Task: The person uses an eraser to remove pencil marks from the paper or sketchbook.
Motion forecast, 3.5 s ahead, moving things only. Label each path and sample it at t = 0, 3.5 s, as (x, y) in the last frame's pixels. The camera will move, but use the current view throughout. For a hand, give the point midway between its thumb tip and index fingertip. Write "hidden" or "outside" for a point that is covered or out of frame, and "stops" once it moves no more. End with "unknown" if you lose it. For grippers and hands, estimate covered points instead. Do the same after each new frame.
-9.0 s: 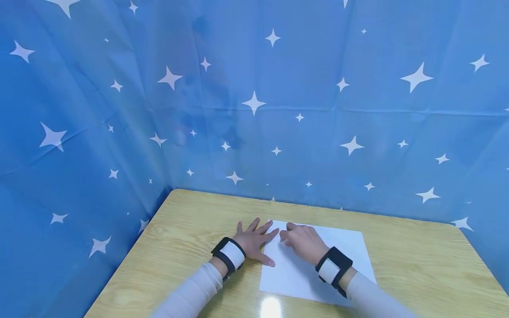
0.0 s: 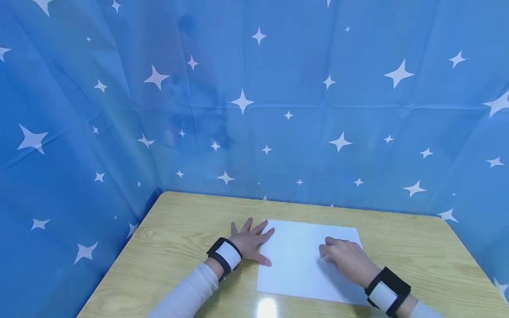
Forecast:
right hand: (317, 259) (290, 266)

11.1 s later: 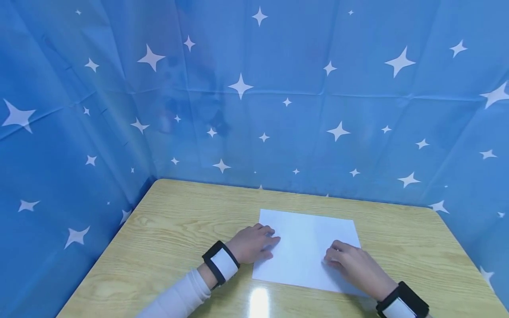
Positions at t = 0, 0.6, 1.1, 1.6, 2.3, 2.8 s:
small white eraser: (324, 262) (328, 266) (329, 267) (329, 257) (375, 199) hidden
left hand: (275, 246) (282, 250) (287, 252) (286, 257) (281, 260) unknown
right hand: (326, 262) (330, 268) (330, 268) (329, 256) (366, 202) unknown

